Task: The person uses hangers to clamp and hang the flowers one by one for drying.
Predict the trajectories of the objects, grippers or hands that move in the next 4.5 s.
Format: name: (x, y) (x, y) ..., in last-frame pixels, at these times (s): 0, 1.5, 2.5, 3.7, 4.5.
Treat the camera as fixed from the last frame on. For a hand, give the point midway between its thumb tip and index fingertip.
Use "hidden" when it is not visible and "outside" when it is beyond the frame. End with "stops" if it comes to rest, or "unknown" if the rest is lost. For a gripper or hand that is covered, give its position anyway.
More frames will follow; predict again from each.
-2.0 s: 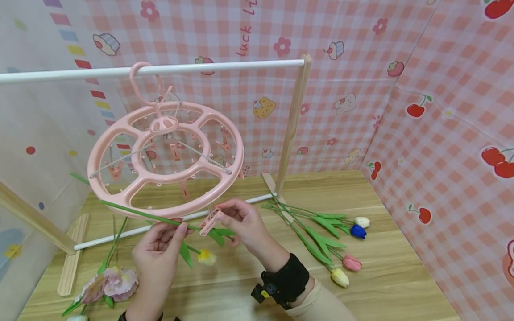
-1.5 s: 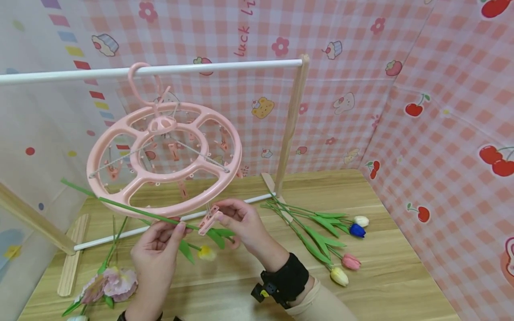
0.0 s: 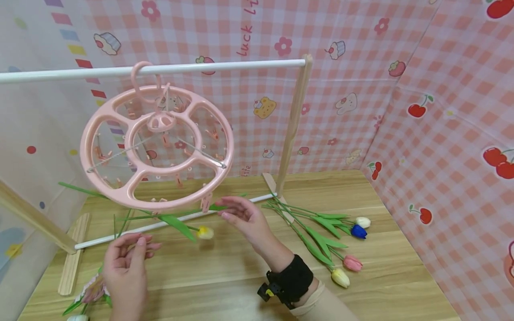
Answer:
large pale purple flower: (96, 289) (96, 289) (96, 289) (96, 289) (125, 278)
left hand: (146, 232) (95, 244) (106, 247) (121, 240) (121, 246)
right hand: (223, 205) (295, 148) (286, 136) stops

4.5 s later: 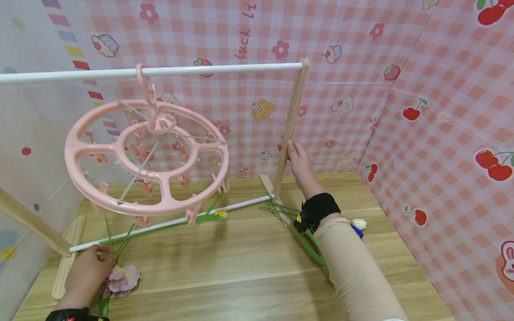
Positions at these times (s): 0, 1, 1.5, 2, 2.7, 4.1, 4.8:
large pale purple flower: (123, 279) (123, 272) (125, 262) (125, 259) (138, 246) (151, 250) (162, 248)
left hand: (117, 248) (109, 244) (105, 240) (99, 234) (100, 234) (111, 237) (110, 235)
right hand: (284, 142) (284, 142) (284, 141) (284, 141) (284, 141) (289, 154) (233, 210)

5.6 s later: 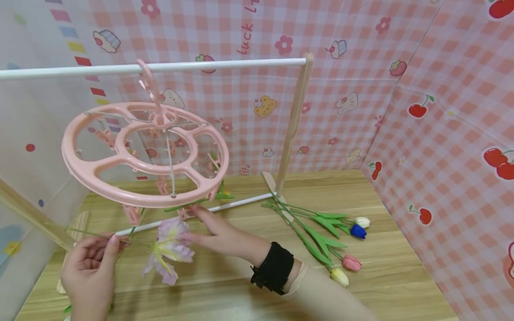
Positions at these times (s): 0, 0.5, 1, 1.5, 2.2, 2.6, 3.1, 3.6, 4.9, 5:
large pale purple flower: (169, 249) (174, 252) (177, 252) (193, 253) (206, 250) (206, 252) (207, 252) (206, 252) (197, 229) (197, 229)
left hand: (121, 233) (128, 234) (136, 236) (149, 235) (161, 230) (164, 228) (165, 227) (166, 227) (153, 230) (151, 230)
right hand: (187, 215) (188, 211) (203, 204) (202, 209) (204, 213) (202, 214) (202, 215) (204, 215) (206, 213) (208, 215)

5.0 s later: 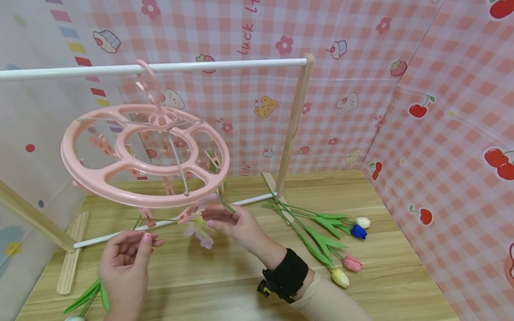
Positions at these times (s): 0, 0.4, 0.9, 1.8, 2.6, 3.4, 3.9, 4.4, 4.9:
light blue tulip with green stem: (96, 286) (96, 286) (96, 286) (96, 286) (96, 286) (96, 286) (96, 286) (117, 255) (117, 254)
left hand: (151, 230) (137, 233) (117, 236) (94, 249) (105, 245) (118, 240) (126, 239) (129, 242) (127, 245)
right hand: (209, 215) (223, 213) (245, 199) (298, 149) (295, 124) (288, 128) stops

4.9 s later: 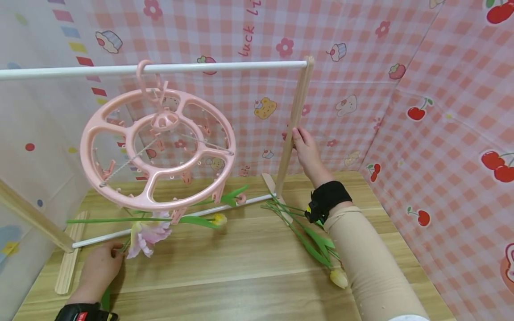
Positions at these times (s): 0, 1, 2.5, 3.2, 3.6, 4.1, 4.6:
light blue tulip with green stem: (120, 252) (98, 255) (66, 254) (68, 254) (69, 252) stops
left hand: (127, 245) (102, 236) (62, 244) (69, 241) (73, 241) (75, 242) (80, 239)
right hand: (288, 130) (288, 130) (288, 129) (291, 132) (290, 147) (246, 155) (233, 152)

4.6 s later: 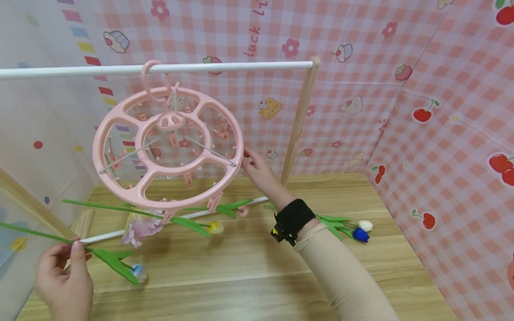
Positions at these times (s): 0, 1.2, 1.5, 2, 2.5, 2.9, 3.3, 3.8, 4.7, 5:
round pink clip hanger: (169, 146) (171, 148) (177, 149) (179, 151) stops
light blue tulip with green stem: (88, 249) (117, 248) (136, 247) (152, 240) (170, 237) (188, 235) (199, 238) (202, 239) (195, 230) (196, 227)
left hand: (86, 237) (114, 238) (132, 237) (149, 233) (166, 229) (187, 229) (200, 232) (204, 235) (192, 223) (193, 222)
right hand: (237, 152) (245, 176) (246, 179) (242, 193) (231, 204) (221, 209) (220, 209) (220, 207) (223, 206) (225, 205)

